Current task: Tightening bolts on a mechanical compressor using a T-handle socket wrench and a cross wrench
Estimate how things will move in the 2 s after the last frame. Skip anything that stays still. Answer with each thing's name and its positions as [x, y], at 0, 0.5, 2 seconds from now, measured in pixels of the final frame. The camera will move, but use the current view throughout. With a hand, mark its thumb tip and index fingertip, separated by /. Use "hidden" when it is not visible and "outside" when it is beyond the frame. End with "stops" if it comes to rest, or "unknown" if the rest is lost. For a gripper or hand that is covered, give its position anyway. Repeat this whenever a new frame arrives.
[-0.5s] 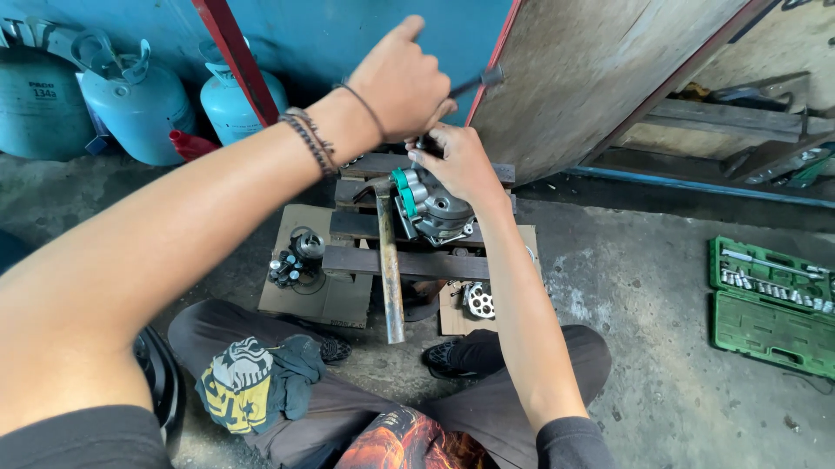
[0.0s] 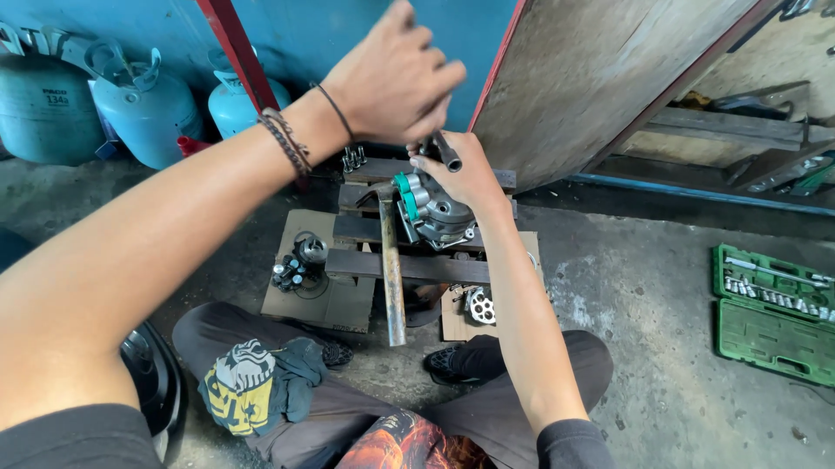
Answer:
three-way metal socket wrench: [436, 135] [437, 75] [267, 226]
left hand: [446, 97]/[427, 87] [443, 96]/[409, 110] [234, 217]/[260, 215]
right hand: [418, 165]/[419, 154] [419, 164]/[416, 150] [399, 163]/[389, 138]

